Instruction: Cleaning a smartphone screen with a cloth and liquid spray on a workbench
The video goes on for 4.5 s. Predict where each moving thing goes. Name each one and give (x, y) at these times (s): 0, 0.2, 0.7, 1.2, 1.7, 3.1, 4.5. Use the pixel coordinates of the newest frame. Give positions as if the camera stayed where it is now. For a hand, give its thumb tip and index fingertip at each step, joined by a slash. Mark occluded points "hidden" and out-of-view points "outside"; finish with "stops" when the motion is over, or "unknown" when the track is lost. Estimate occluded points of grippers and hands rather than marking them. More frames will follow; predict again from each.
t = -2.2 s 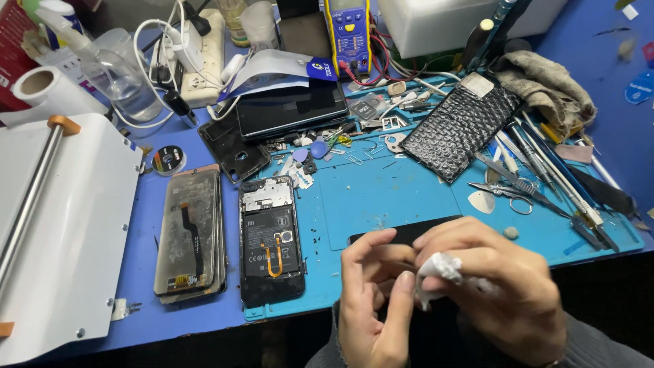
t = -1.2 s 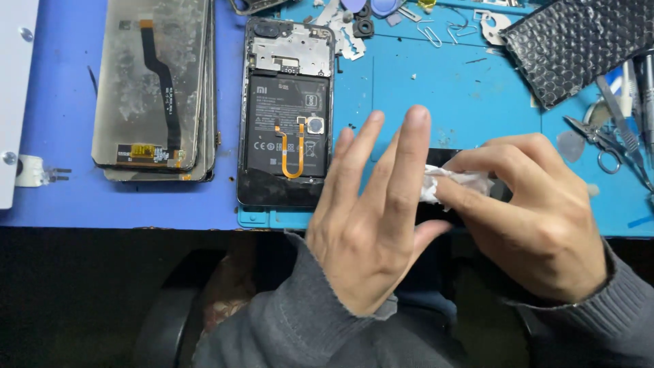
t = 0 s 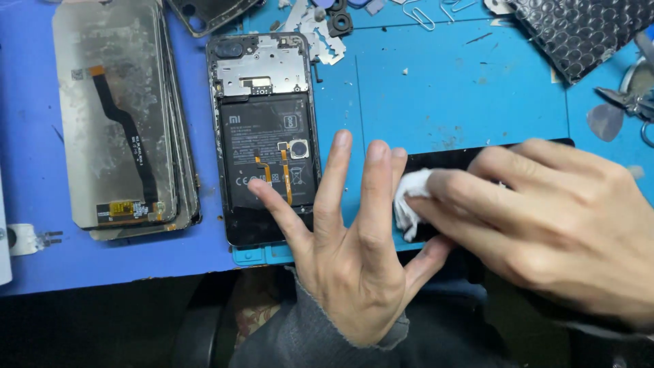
white cleaning cloth: (412, 199) (414, 185) (415, 178) (414, 181) (405, 189) (415, 170) (417, 173)
left hand: (460, 218)/(383, 166) (460, 216)/(385, 170) (460, 217)/(385, 170) (460, 225)/(386, 176) (455, 216)/(375, 178) (454, 213)/(377, 180) (452, 222)/(376, 167)
right hand: (441, 217)/(420, 191) (444, 208)/(420, 184) (448, 207)/(422, 179) (452, 215)/(418, 191) (445, 222)/(414, 196) (448, 204)/(417, 178) (465, 209)/(422, 183)

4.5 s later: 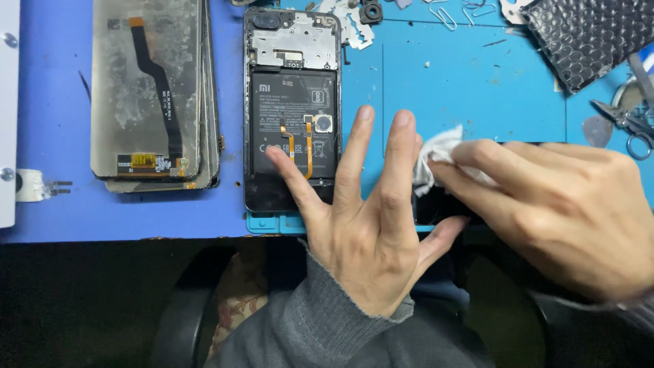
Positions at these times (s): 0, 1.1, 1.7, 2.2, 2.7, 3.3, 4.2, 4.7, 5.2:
white cleaning cloth: (437, 156) (456, 156) (477, 155) (445, 152) (441, 140) (433, 171) (442, 193) (435, 167) (437, 154)
left hand: (461, 209)/(409, 139) (465, 206)/(410, 143) (476, 200)/(412, 143) (477, 203)/(410, 139) (479, 211)/(404, 138) (483, 219)/(401, 141) (489, 214)/(405, 135) (480, 212)/(407, 141) (475, 222)/(409, 140)
right hand: (480, 192)/(441, 166) (510, 189)/(457, 161) (517, 189)/(468, 160) (486, 175)/(458, 155) (476, 183)/(445, 154) (469, 217)/(439, 183) (470, 221)/(444, 191) (470, 197)/(440, 173) (459, 209)/(441, 176)

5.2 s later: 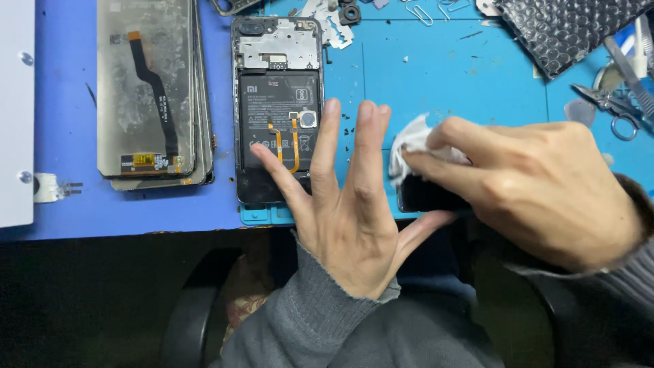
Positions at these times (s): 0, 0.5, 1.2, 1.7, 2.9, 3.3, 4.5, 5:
white cleaning cloth: (413, 146) (517, 197) (554, 274) (443, 320) (146, 297) outside (145, 305) (227, 314)
left hand: (456, 211)/(375, 132) (461, 240)/(401, 127) (533, 286)/(524, 211) (424, 295)/(458, 268) (109, 311)/(125, 291) outside (119, 314)/(126, 310) unknown
right hand: (436, 197)/(417, 167) (561, 212)/(509, 197) (520, 300)/(517, 230) (518, 281)/(495, 261) unknown

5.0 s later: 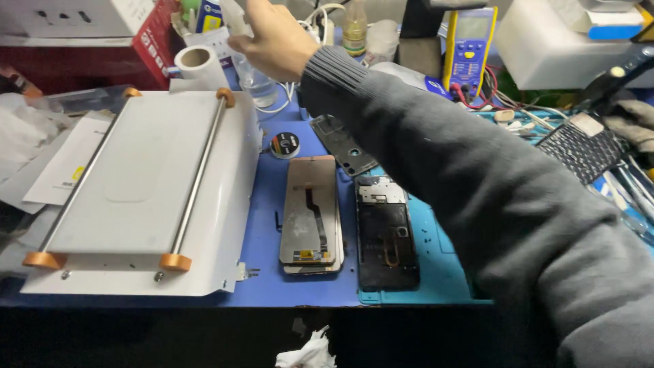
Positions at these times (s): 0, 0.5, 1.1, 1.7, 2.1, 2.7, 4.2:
white cleaning cloth: (369, 359) (479, 352) (534, 332) (592, 338) (594, 342) (625, 292) (484, 251)
right hand: (233, 45)/(238, 3) (504, 355)/(478, 330) (552, 336)/(538, 328) (617, 331)/(600, 339) (651, 340)/(598, 334) (633, 293)/(615, 286) (505, 280)/(478, 259)

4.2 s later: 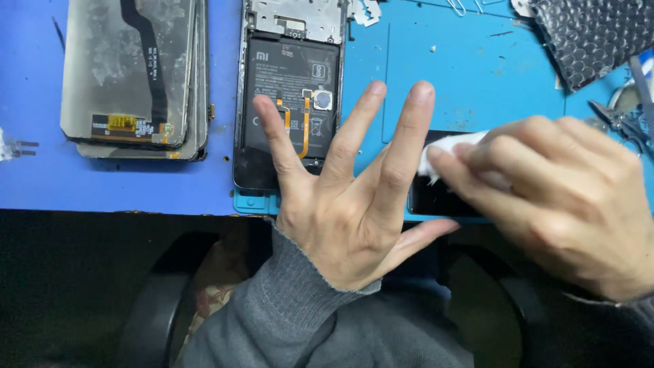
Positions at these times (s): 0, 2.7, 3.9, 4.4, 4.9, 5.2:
white cleaning cloth: (450, 153) (448, 145) (450, 203) (450, 164) (454, 136) (455, 137)
left hand: (454, 223)/(426, 121) outside (438, 220)/(428, 128) (450, 220)/(431, 123) (450, 225)/(427, 129) (447, 229)/(427, 132)
right hand: (467, 205)/(436, 165) (481, 189)/(426, 173) (476, 221)/(436, 200) (468, 181)/(432, 157) (455, 144)/(435, 128) (462, 157)/(437, 128)

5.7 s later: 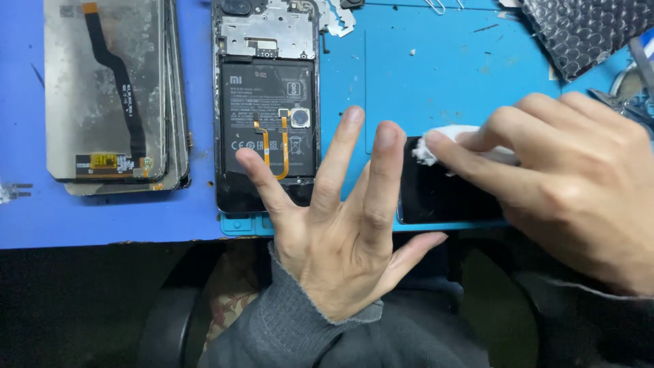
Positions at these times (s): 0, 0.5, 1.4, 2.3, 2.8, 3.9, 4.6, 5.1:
white cleaning cloth: (445, 143) (447, 167) (463, 142) (427, 217) (445, 212) (475, 186) (523, 142) (533, 134)
left hand: (445, 237)/(395, 148) (441, 237)/(402, 146) (443, 236)/(399, 136) (428, 201)/(406, 137) (421, 225)/(408, 133) (460, 235)/(435, 138) (495, 224)/(472, 119) (510, 220)/(479, 126)
right hand: (474, 144)/(435, 135) (481, 200)/(442, 152) (495, 153)/(457, 135) (451, 243)/(419, 210) (472, 237)/(433, 200) (501, 205)/(467, 174) (567, 161)/(519, 131) (551, 154)/(523, 126)

